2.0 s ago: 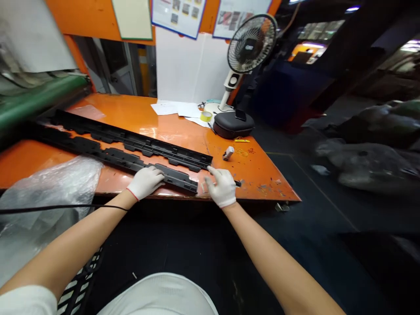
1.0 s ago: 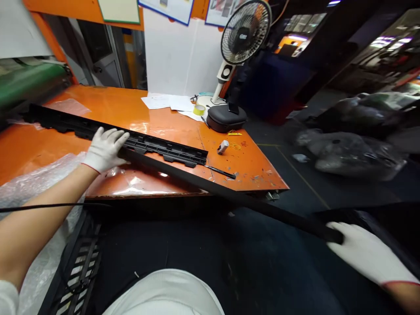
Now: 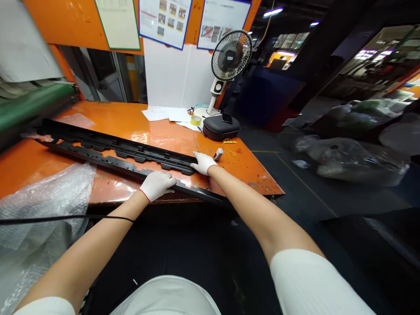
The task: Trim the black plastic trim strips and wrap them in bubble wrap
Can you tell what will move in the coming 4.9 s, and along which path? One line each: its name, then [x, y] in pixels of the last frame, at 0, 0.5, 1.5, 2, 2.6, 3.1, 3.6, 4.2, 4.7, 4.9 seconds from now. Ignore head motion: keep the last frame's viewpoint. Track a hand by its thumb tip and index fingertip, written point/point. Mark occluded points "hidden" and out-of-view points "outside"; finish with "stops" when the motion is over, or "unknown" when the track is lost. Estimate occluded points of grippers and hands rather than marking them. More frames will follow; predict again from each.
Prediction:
black plastic trim strip: [128, 169] [116, 164] [115, 171] [115, 171] [115, 171] [135, 162] [132, 161] [130, 166] stops
black plastic trim strip: [125, 148] [115, 142] [139, 162] [186, 177] [170, 143] [155, 142] [149, 143] stops
small self-inking stamp: [219, 154] [219, 154] [219, 154] [219, 154] [219, 154] [219, 154] [210, 152] [197, 165] [194, 179] [193, 179]
left hand: [171, 189]/[170, 185] [163, 180]/[162, 174] [187, 178]/[179, 171] [119, 160]/[112, 154] [148, 152]/[138, 136] [161, 178]/[153, 178] [163, 180]/[151, 179] [163, 184]/[149, 180] stops
right hand: [191, 164]/[193, 152] [199, 156]/[192, 151] [236, 193]/[240, 192] unknown

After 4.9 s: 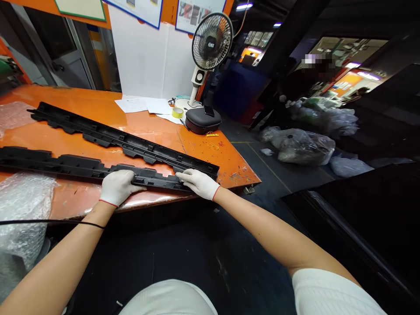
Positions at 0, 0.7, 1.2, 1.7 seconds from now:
black plastic trim strip: [100, 172] [91, 172] [67, 192] [80, 200]
black plastic trim strip: [123, 142] [123, 142] [115, 159] [100, 174]
small self-inking stamp: [179, 178] [193, 152] [185, 160] [185, 160]
left hand: [146, 186]/[129, 184] [148, 187]/[133, 183] [141, 186]/[143, 180] [154, 186]/[152, 172]
right hand: [183, 182]/[174, 176] [185, 154]/[193, 155] [198, 173]/[188, 164] [178, 199]/[176, 175]

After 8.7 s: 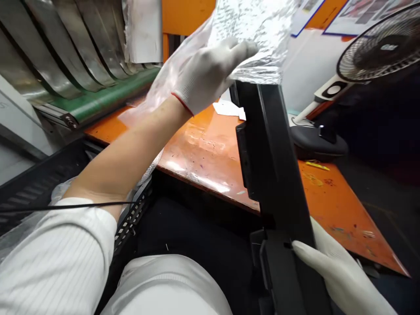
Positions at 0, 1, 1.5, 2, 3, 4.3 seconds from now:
black plastic trim strip: [276, 175] [250, 242] [245, 229] [240, 218] [195, 197] [221, 162]
bubble wrap sleeve: [223, 44] [220, 152] [213, 151] [213, 141] [169, 134] [221, 146]
left hand: [228, 72]/[245, 59] [228, 215]/[225, 217] [226, 207]/[227, 211] [237, 194]/[227, 196] [210, 185]/[205, 184] [230, 208]/[228, 204]
right hand: [281, 231]/[267, 206] [247, 215]/[236, 213] unknown

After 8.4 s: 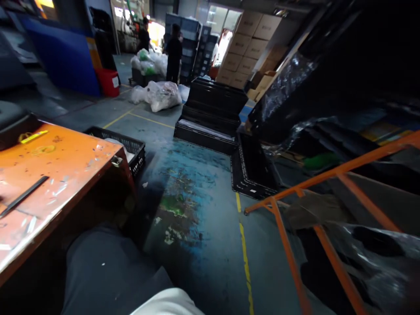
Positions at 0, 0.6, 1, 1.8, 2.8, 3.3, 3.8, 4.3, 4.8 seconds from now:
black pen-shaped trimming knife: [24, 196] [24, 196] [24, 196] [24, 196] [23, 209] [17, 205] outside outside outside

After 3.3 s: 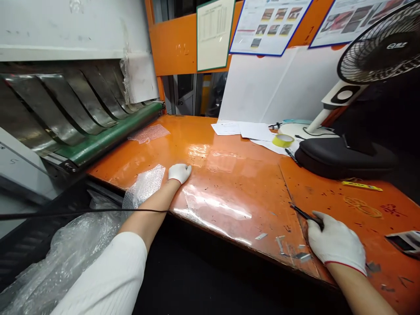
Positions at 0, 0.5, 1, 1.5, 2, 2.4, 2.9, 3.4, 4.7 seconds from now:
black pen-shaped trimming knife: [308, 217] [301, 212] [315, 215] [322, 215] [310, 216] [310, 216] [320, 214] [308, 215] [307, 216]
right hand: [307, 216]/[306, 212] [307, 215]/[314, 215] [315, 219]/[316, 220] [323, 221]/[322, 222] [314, 219]/[312, 220] [313, 219]/[313, 221] [323, 220]/[320, 220] [314, 220]/[313, 221] [313, 220]/[312, 221]

